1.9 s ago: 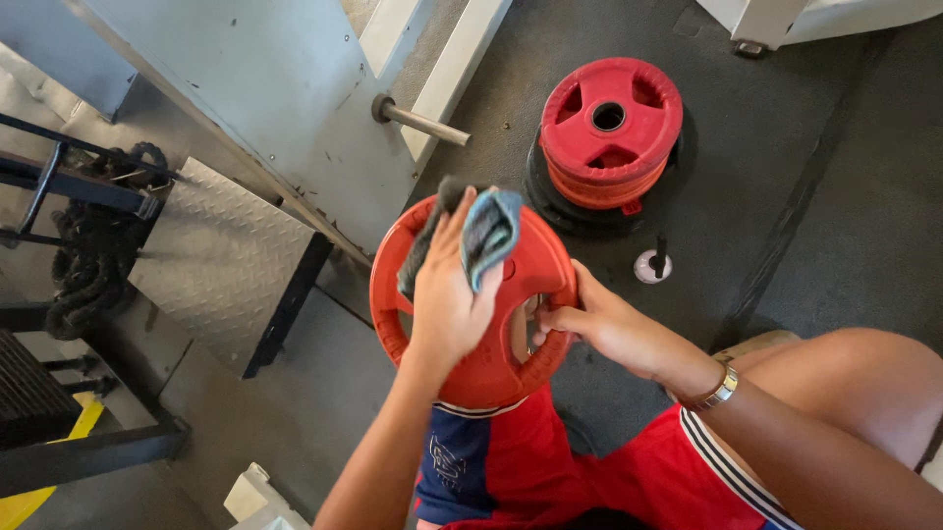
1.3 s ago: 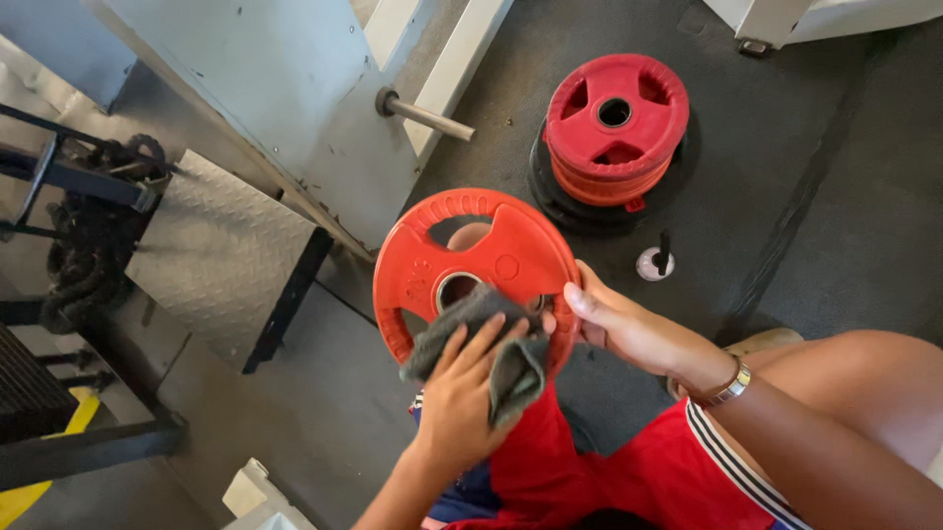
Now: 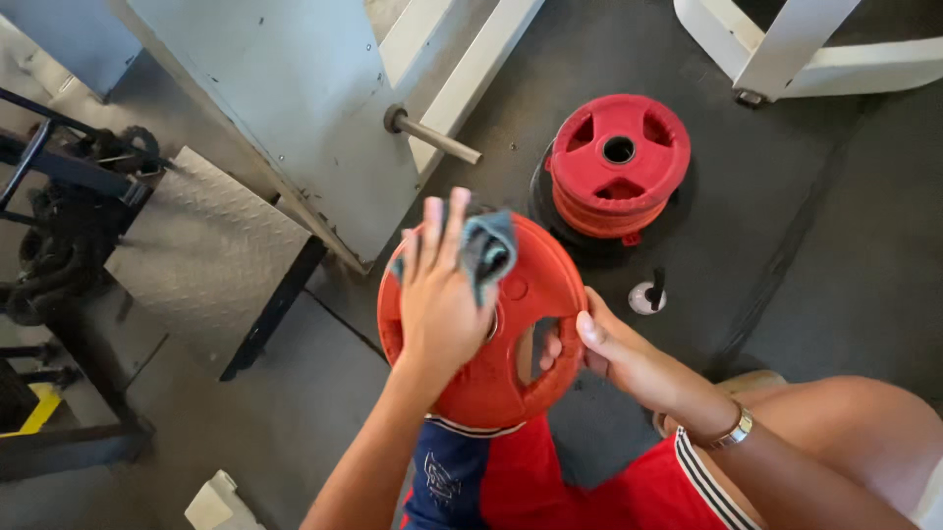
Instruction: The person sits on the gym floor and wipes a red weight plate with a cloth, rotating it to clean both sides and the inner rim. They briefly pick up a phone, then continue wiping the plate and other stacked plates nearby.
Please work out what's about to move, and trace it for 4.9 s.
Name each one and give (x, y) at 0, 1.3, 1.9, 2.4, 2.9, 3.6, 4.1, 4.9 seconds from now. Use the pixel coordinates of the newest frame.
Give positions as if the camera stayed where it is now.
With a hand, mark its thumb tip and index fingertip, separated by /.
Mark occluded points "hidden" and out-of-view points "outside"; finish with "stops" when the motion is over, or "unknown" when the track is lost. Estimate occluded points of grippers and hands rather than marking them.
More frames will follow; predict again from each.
grey-blue cloth: (474, 250) (448, 310) (475, 330) (469, 333) (339, 284) (469, 263) (475, 250) (457, 259)
left hand: (495, 295)/(487, 236) (503, 344)/(480, 293) (486, 363)/(487, 327) (506, 358)/(483, 354) (342, 303)/(345, 292) (516, 293)/(491, 270) (509, 287)/(486, 287) (487, 279)/(477, 295)
right hand: (576, 322)/(556, 295) (574, 329)/(574, 315) (554, 350)/(555, 308) (558, 349)/(556, 317) (561, 341)/(562, 310) (553, 356)/(553, 306) (547, 367)/(550, 303) (570, 328)/(559, 303)

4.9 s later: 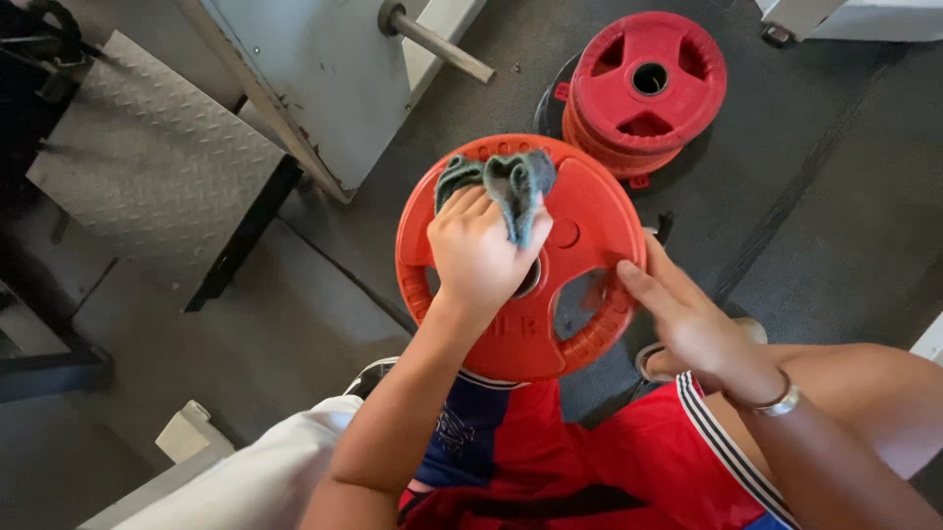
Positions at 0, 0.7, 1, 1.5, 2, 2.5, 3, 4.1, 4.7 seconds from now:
grey-blue cloth: (498, 188) (582, 313) (582, 315) (583, 306) (587, 294) (398, 264) (434, 293) (363, 268) (497, 185)
left hand: (533, 214)/(517, 232) (620, 381)/(597, 354) (628, 357)/(598, 348) (613, 353)/(581, 342) (570, 308)/(576, 339) (384, 332)/(417, 292) (460, 350)/(458, 324) (339, 267)/(352, 241) (541, 224)/(525, 213)
right hand: (622, 275)/(604, 246) (636, 252)/(653, 296) (633, 257)/(642, 300) (634, 261)/(618, 276) (650, 245)/(621, 265) (652, 244)/(617, 267) (651, 236)/(606, 232) (640, 243)/(603, 229) (635, 237)/(603, 221)

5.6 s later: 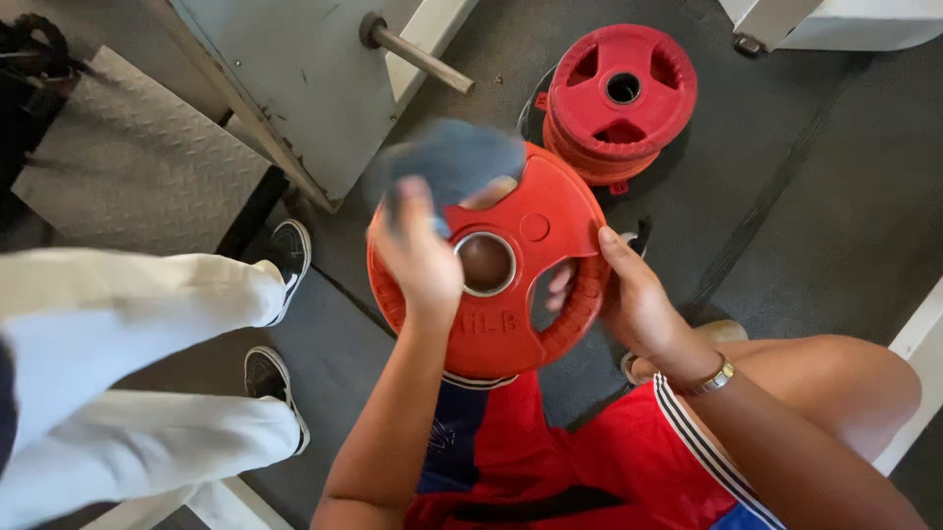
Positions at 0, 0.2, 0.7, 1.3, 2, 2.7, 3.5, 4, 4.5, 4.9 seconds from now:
orange-red 5 kg weight plate: (486, 261) (484, 261) (484, 267) (477, 265) (466, 258) (469, 257) (459, 264) (451, 270) (455, 276) (462, 274)
grey-blue cloth: (449, 166) (358, 158) (515, 143) (587, 232) (531, 345) (584, 304) (505, 151) (422, 148) (366, 194) (344, 247)
left hand: (441, 194)/(456, 223) (457, 173)/(442, 158) (554, 174)/(524, 166) (625, 339)/(596, 304) (508, 458)/(513, 412) (551, 388)/(575, 343) (527, 206)/(510, 175) (434, 191)/(423, 186) (371, 219)/(375, 250) (352, 260)/(365, 305)
right hand: (605, 244)/(568, 262) (603, 246)/(566, 258) (644, 238)/(569, 227) (666, 205)/(605, 253) (589, 235)/(547, 270) (626, 224)/(571, 262) (605, 230)/(537, 263) (571, 266)/(535, 264) (574, 273)/(537, 258) (575, 278)/(535, 254)

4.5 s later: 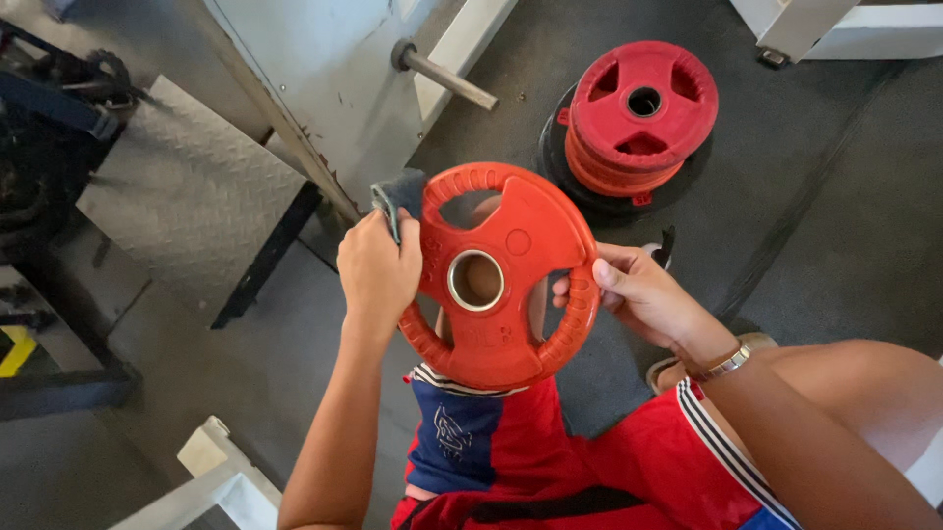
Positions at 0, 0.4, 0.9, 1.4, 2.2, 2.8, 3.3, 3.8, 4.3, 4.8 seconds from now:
orange-red 5 kg weight plate: (480, 277) (487, 274) (496, 271) (491, 270) (494, 264) (487, 264) (483, 268) (489, 271) (498, 267) (503, 264)
grey-blue cloth: (398, 200) (377, 250) (403, 349) (425, 386) (476, 426) (584, 396) (376, 283) (365, 238) (329, 227) (443, 165)
left hand: (403, 223)/(405, 253) (384, 262)/(395, 304) (394, 349)/(382, 391) (436, 386)/(393, 424) (465, 392)/(457, 401) (569, 430)/(580, 413) (385, 339)/(369, 313) (381, 251)/(360, 243) (349, 257)/(328, 259) (463, 192)/(453, 184)
right hand: (594, 274)/(558, 261) (595, 278)/(557, 256) (613, 285)/(572, 276) (610, 280)/(570, 271) (611, 271)/(573, 263) (600, 268)/(560, 263) (608, 247)/(558, 274) (591, 277)/(563, 254) (594, 277)/(569, 253) (581, 325)/(570, 255)

